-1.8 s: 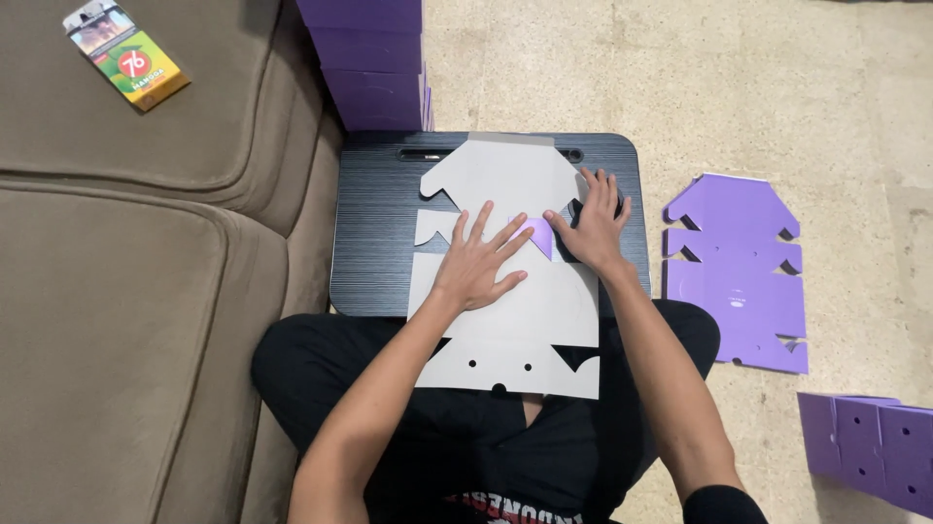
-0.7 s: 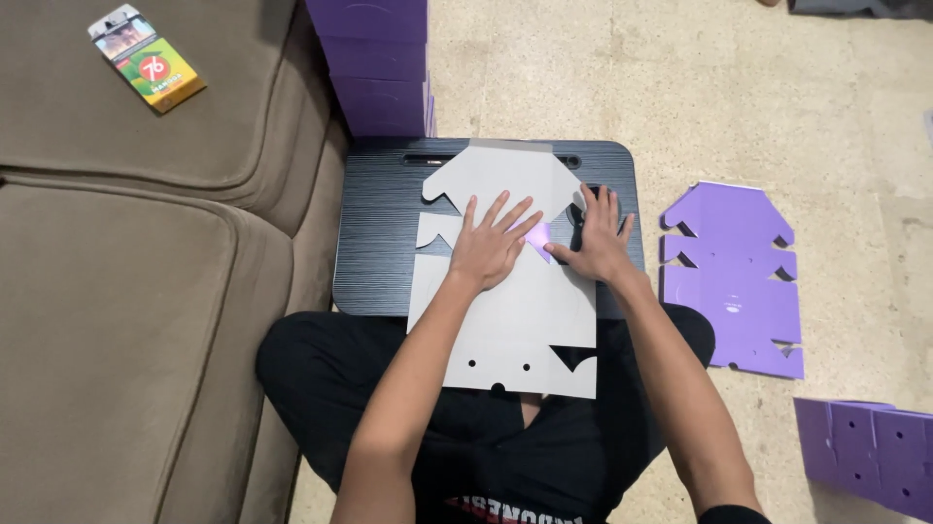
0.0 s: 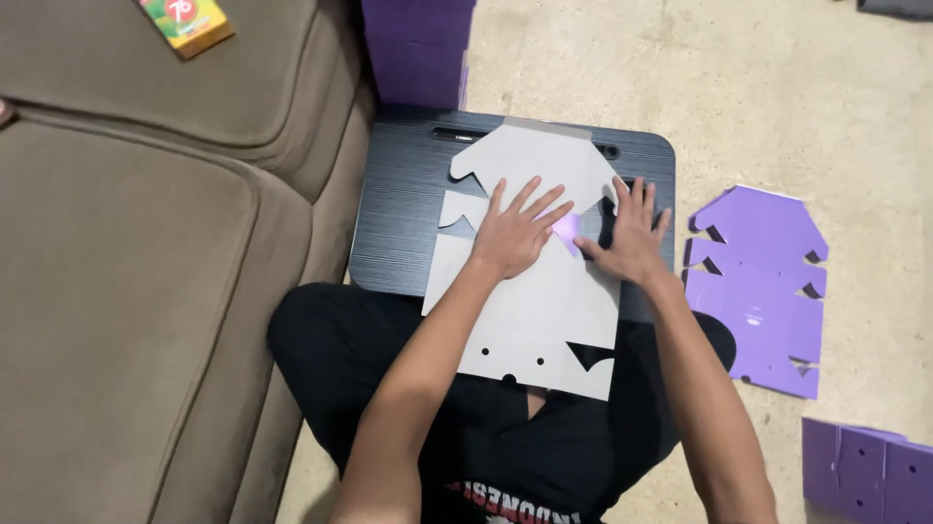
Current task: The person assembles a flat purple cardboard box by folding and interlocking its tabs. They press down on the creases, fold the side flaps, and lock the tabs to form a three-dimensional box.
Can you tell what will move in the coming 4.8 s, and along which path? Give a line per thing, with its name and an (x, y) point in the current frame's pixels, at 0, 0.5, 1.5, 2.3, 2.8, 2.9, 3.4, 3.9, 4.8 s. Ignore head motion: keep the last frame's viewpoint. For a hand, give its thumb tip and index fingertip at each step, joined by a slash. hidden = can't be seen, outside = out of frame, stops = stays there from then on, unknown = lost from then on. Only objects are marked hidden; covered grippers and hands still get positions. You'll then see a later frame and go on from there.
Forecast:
left hand: (551, 231)/(573, 208) (552, 228)/(571, 203) (553, 230)/(569, 202) (555, 230)/(571, 204) (554, 228)/(571, 202) (555, 229)/(572, 201) (541, 202)/(545, 179) (486, 228)/(445, 208) (501, 230)/(506, 219)
right hand: (574, 244)/(614, 181) (571, 212)/(613, 148) (572, 209)/(616, 155) (573, 224)/(610, 165) (567, 245)/(603, 190) (567, 256)/(587, 214) (518, 251)/(529, 221) (526, 256)/(545, 219) (527, 258)/(521, 226)

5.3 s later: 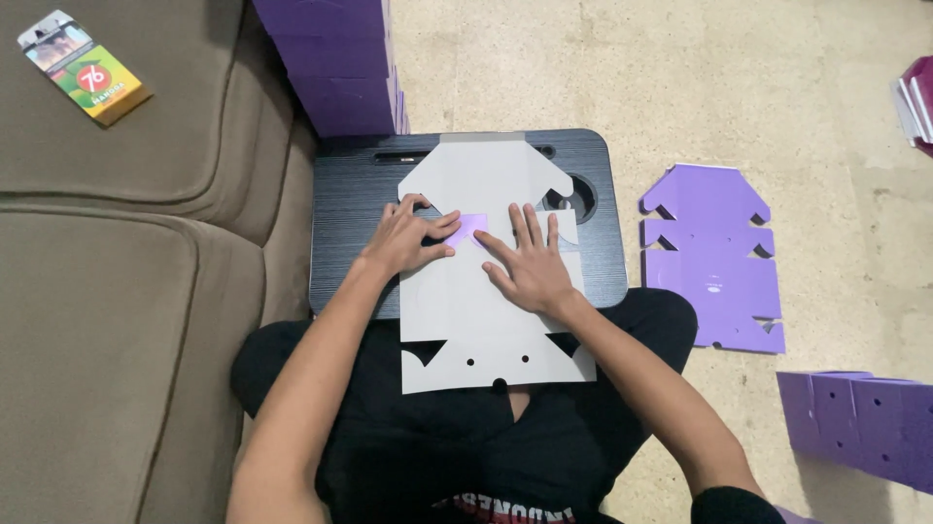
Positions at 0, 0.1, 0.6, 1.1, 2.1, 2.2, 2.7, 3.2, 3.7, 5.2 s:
die-cut cardboard box blank, grey inside and purple outside: (491, 259) (492, 260) (490, 259) (489, 256) (493, 236) (493, 237) (493, 229) stops
left hand: (458, 253)/(458, 231) (459, 251)/(458, 233) (463, 251)/(462, 227) (450, 247)/(467, 198) (534, 304)/(537, 265) (534, 302)/(537, 264) (523, 285)/(527, 262) (509, 275)/(509, 238) (506, 269)/(509, 234) (503, 260)/(509, 232)
right hand: (482, 264)/(474, 233) (483, 264)/(474, 232) (482, 264)/(475, 232) (481, 261)/(495, 215) (560, 282)/(587, 258) (564, 277)/(587, 253) (534, 274)/(532, 242) (527, 239)/(526, 218) (529, 237)/(560, 171) (521, 271)/(549, 199)

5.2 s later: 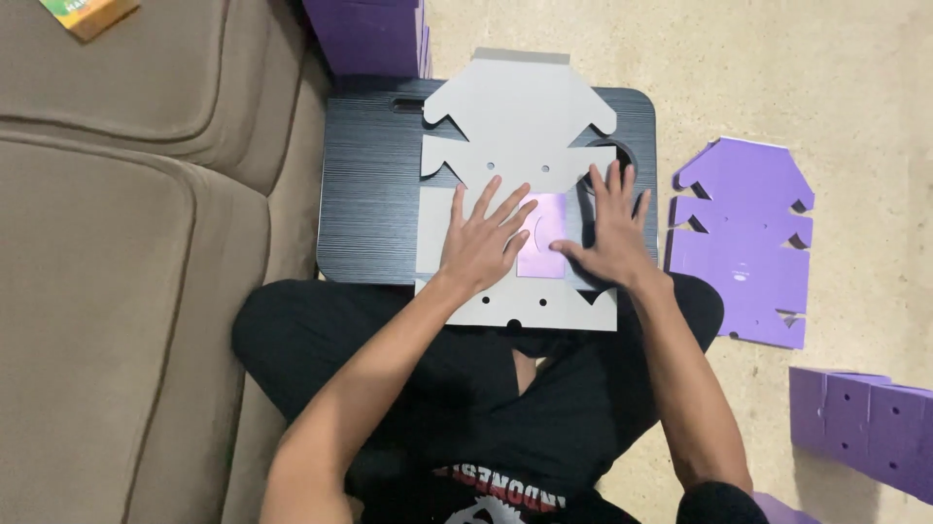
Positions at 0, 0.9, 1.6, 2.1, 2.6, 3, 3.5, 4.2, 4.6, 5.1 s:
left hand: (529, 232)/(538, 201) (525, 225)/(531, 189) (488, 228)/(468, 188) (437, 253)/(415, 232) (483, 249)/(493, 221) (494, 253)/(494, 195) (480, 228)/(481, 186) (479, 239)/(481, 192) (478, 249)/(483, 190) (474, 265)/(482, 191)
right hand: (546, 244)/(586, 168) (509, 321)/(515, 313) (506, 268)/(529, 215) (508, 257)/(528, 207) (504, 261)/(526, 207) (507, 265)/(503, 222) (505, 255)/(503, 221) stops

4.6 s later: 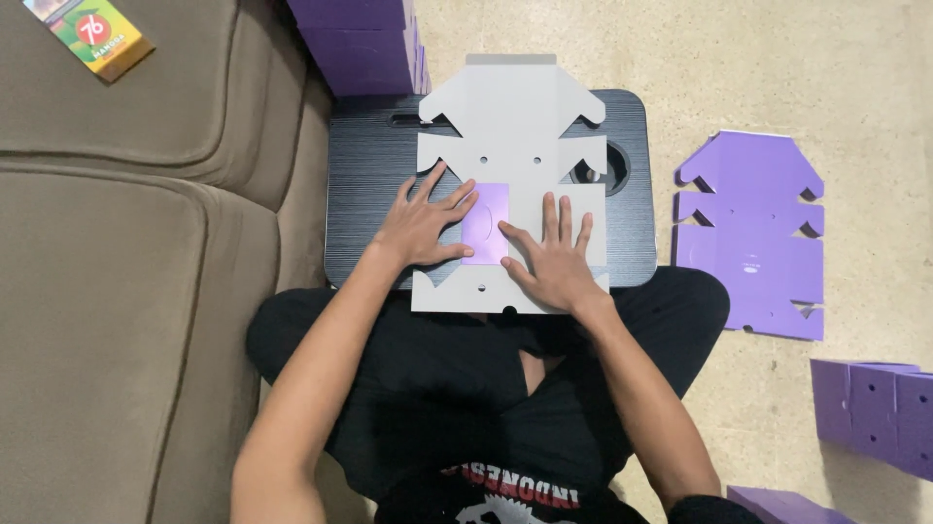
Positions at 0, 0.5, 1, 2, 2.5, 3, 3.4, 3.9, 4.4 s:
left hand: (476, 253)/(479, 196) (473, 268)/(478, 196) (482, 232)/(478, 197) (476, 271)/(477, 196) (508, 253)/(498, 184) (494, 317)/(499, 239) (483, 304)/(497, 240) (480, 239)/(508, 210) (485, 240)/(509, 219)
right hand: (499, 256)/(500, 224) (499, 256)/(500, 224) (499, 256)/(500, 223) (499, 256)/(500, 223) (516, 242)/(518, 210) (519, 243)/(522, 213) (573, 201)/(534, 211) (604, 220)/(566, 190) (568, 231)/(560, 222)

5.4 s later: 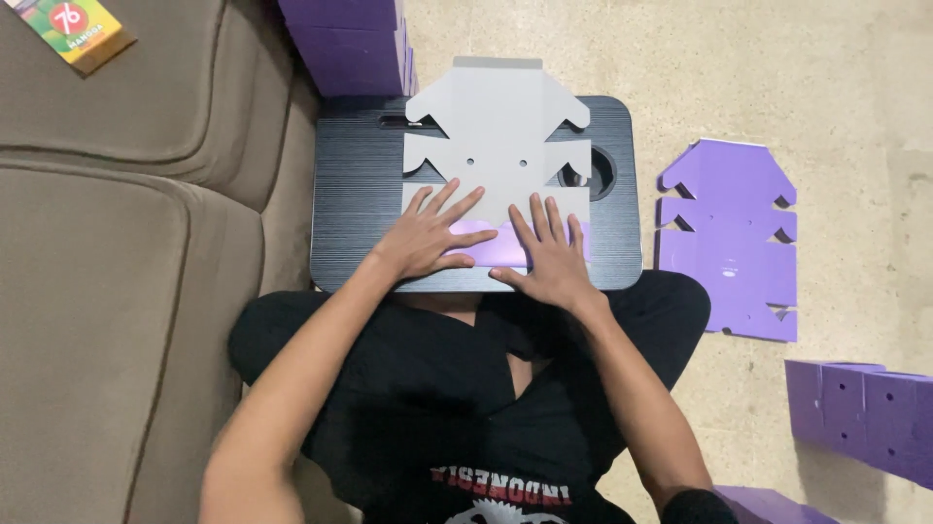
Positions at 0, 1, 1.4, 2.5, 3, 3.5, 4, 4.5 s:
left hand: (478, 266)/(495, 234) (481, 269)/(489, 234) (478, 272)/(488, 233) (456, 271)/(485, 232) (485, 271)/(486, 236) (471, 272)/(488, 239) (452, 271)/(487, 239) (447, 271)/(485, 237)
right hand: (486, 273)/(510, 208) (480, 270)/(521, 222) (490, 267)/(518, 203) (527, 274)/(525, 214) (502, 266)/(527, 208) (515, 268)/(526, 213) (530, 271)/(529, 214) (536, 273)/(530, 212)

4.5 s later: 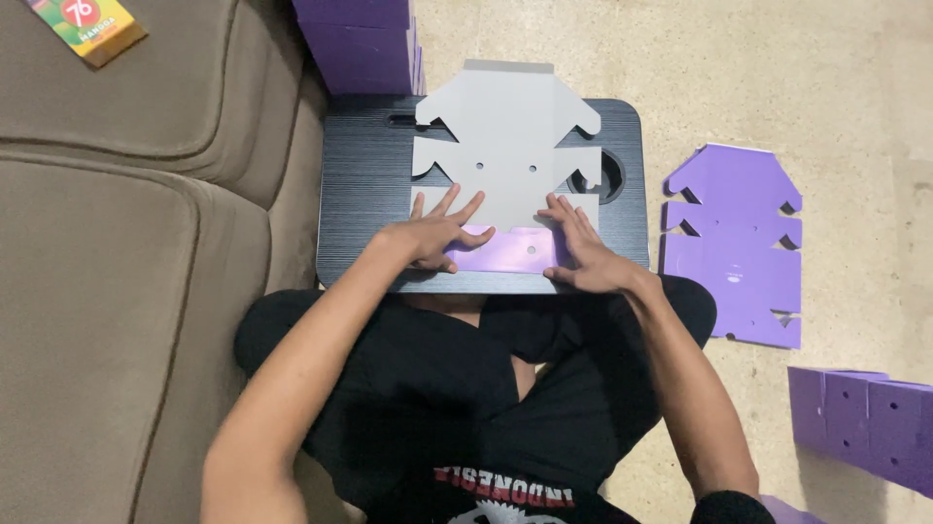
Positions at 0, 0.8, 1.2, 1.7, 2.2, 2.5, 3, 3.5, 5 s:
die-cut cardboard box blank, grey inside and purple outside: (506, 189) (539, 174) (552, 197) (567, 204) (570, 206) (566, 205) (561, 197) (555, 200) (550, 214)
left hand: (453, 273)/(492, 239) (476, 223)/(508, 203) (454, 203)/(462, 206) (422, 224)/(470, 217) (443, 294)/(462, 234) (445, 297)/(464, 241) (445, 244)/(445, 243) (441, 231)/(446, 210) (436, 267)/(430, 249)
right hand: (543, 277)/(538, 215) (576, 279)/(568, 240) (531, 294)/(518, 268) (474, 261)/(482, 209) (466, 246)/(483, 198) (466, 242)/(473, 195) (463, 249)/(470, 203) (468, 250)/(475, 243) (453, 270)/(468, 188)

